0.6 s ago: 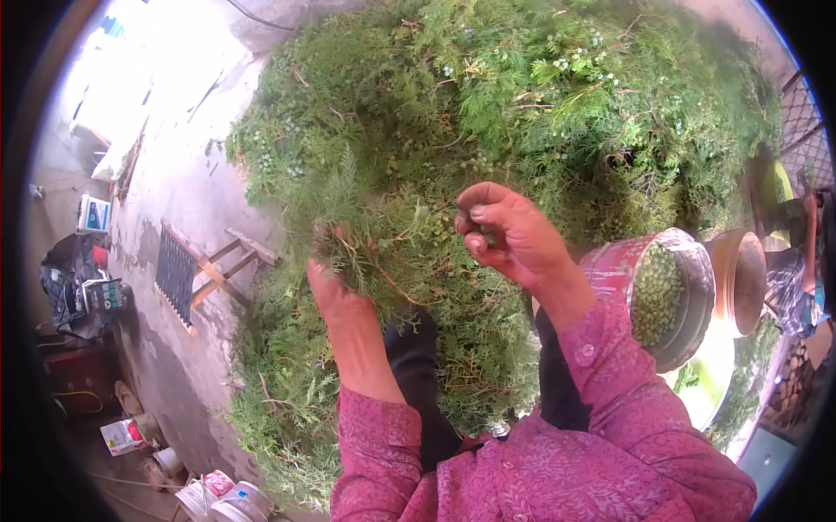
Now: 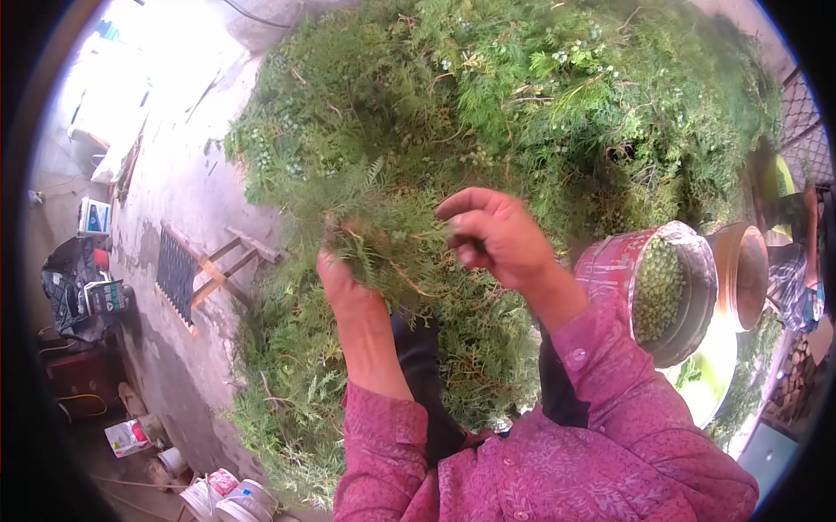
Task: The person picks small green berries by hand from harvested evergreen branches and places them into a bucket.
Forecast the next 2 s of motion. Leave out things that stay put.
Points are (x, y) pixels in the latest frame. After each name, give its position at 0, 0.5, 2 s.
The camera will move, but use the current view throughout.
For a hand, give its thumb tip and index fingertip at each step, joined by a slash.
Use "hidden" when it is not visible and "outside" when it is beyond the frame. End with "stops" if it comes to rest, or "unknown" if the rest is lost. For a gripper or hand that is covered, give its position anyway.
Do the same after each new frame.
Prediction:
left hand: (330, 219)/(343, 215) (361, 206)/(373, 210) (356, 212)/(375, 210)
right hand: (457, 221)/(449, 214) (441, 254)/(438, 229) (431, 239)/(427, 232)

